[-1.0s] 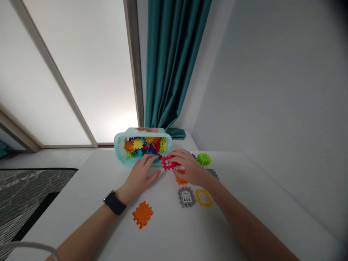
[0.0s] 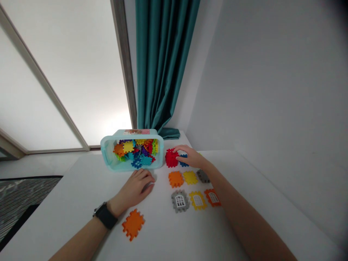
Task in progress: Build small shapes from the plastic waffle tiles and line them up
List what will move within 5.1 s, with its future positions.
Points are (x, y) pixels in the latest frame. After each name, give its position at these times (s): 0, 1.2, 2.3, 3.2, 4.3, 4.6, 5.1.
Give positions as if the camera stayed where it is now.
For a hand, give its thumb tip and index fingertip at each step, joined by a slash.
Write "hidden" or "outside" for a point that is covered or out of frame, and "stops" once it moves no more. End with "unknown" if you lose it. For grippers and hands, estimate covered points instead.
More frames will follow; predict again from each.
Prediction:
solid gray waffle tile: hidden hidden (101, 218) (105, 216) (134, 208) (133, 211) (135, 212)
solid orange waffle tile: (133, 224) (133, 224) (133, 224) (130, 231) (125, 236) stops
left hand: (152, 186)/(154, 185) (152, 185)/(155, 185) (119, 194)/(122, 191) (106, 224)/(116, 201) (132, 219)/(132, 200) (127, 221)/(128, 201) (127, 220)/(129, 204)
right hand: (176, 158)/(173, 155) (176, 160)/(173, 156) (152, 189)/(147, 189) (132, 230)/(122, 232) (142, 207)/(141, 195) (140, 209)/(140, 193) (140, 207)/(142, 190)

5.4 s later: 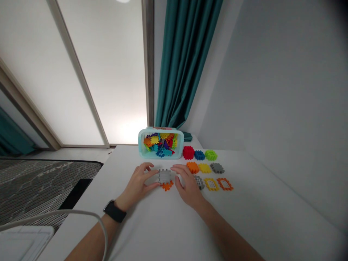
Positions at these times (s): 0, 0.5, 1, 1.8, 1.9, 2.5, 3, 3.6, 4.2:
solid gray waffle tile: (165, 176) (166, 177) (166, 179) (155, 177) (156, 179) (156, 184) (157, 183) (162, 178) (163, 177)
solid orange waffle tile: (167, 186) (167, 186) (167, 186) (168, 179) (168, 181) (168, 176) (171, 179) stops
left hand: (158, 183)/(159, 172) (159, 181)/(162, 178) (163, 188)/(164, 173) (152, 185)/(152, 174) (154, 188)/(153, 177) (154, 185)/(155, 189) (153, 191)/(154, 186) (157, 186)/(156, 183) (158, 184)/(158, 171)
right hand: (177, 178)/(170, 170) (172, 180)/(167, 179) (168, 178)/(165, 178) (170, 185)/(165, 184) (170, 185)/(163, 182) (167, 192)/(156, 188) (168, 191)/(157, 188) (168, 187)/(162, 179) (170, 185)/(164, 179)

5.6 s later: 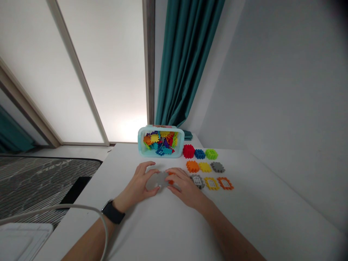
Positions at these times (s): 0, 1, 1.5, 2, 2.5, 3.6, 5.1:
solid gray waffle tile: (163, 179) (161, 179) (161, 180) (162, 179) (162, 183) (160, 184) (183, 177)
left hand: (156, 186)/(160, 174) (154, 176)/(156, 176) (154, 178)/(157, 177) (157, 188)/(160, 173) (154, 189)/(161, 175) (153, 183)/(159, 180) (169, 184)/(172, 170)
right hand: (170, 187)/(166, 183) (170, 185)/(164, 181) (170, 189)/(163, 185) (170, 188)/(164, 182) (172, 189)/(164, 184) (170, 191)/(163, 187) (190, 185)/(186, 181)

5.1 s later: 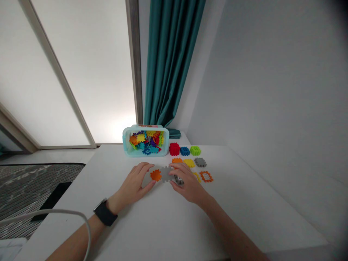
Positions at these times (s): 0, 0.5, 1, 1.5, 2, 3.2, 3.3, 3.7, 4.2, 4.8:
solid gray waffle tile: (167, 173) (199, 165) (200, 160) stops
solid orange waffle tile: (156, 175) (156, 175) (156, 175) (156, 175) (156, 175) (158, 176) (157, 177) (154, 174) (159, 177) (163, 172)
left hand: (153, 181)/(155, 168) (165, 174)/(166, 170) (164, 174)/(166, 168) (164, 174)/(166, 168) (164, 174)/(165, 169) (163, 177)/(166, 172) (162, 181)/(166, 172) (154, 181)/(154, 172) (157, 184)/(160, 174) (160, 177)/(160, 176)
right hand: (173, 181)/(169, 177) (204, 173)/(202, 169) (207, 166)/(204, 161) (206, 166)/(204, 162) (206, 166)/(204, 162) (203, 166)/(200, 162) (199, 167)/(196, 163) (171, 177)/(166, 175) (166, 185)/(161, 183) (173, 176)/(166, 173)

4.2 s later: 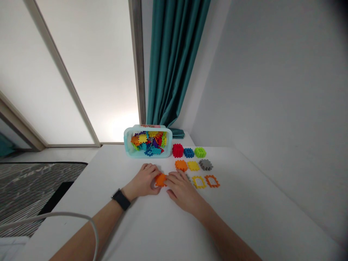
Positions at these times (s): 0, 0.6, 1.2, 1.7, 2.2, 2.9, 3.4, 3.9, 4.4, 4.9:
solid orange waffle tile: (161, 180) (165, 175) (169, 176) (171, 176) (169, 173) (169, 174) (170, 176) (171, 175) (168, 173) (169, 177)
left hand: (159, 188)/(162, 178) (161, 181)/(162, 180) (164, 182)/(165, 177) (169, 185)/(167, 171) (166, 180)/(164, 167) (166, 181)/(165, 168) (167, 184)/(167, 170) (166, 182)/(165, 174) (161, 177)/(163, 172) (161, 176)/(166, 172)
right hand: (168, 189)/(162, 187) (175, 180)/(168, 177) (175, 180)/(169, 179) (178, 173)/(175, 172) (178, 179)/(173, 173) (177, 180)/(173, 175) (175, 184)/(171, 176) (175, 185)/(172, 180) (175, 181)/(171, 178) (177, 182)/(170, 180)

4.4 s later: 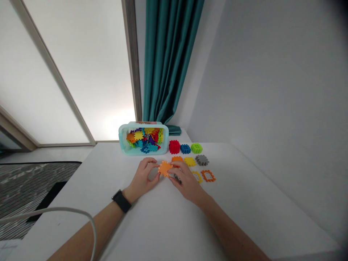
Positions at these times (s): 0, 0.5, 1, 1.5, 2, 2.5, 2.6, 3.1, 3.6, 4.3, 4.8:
solid orange waffle tile: (165, 169) (165, 172) (167, 169) (167, 170) (164, 171) (162, 173) (162, 171) (163, 173) (167, 171) (180, 155) (178, 159)
left hand: (158, 173)/(159, 168) (158, 172)/(162, 168) (163, 177)/(162, 165) (161, 176)/(164, 171) (160, 177)/(163, 169) (160, 178)/(159, 176) (158, 174)/(159, 175) (162, 172)/(164, 171) (165, 179)/(164, 166) (161, 173)/(163, 164) (167, 167)/(169, 161)
right hand: (171, 177)/(167, 174) (173, 178)/(167, 175) (173, 175)/(169, 173) (171, 176)/(167, 177) (173, 175)/(169, 176) (172, 177)/(168, 177) (172, 178)/(167, 178) (172, 179)/(166, 174) (172, 178)/(168, 171) (185, 161)/(183, 156) (183, 163)/(181, 159)

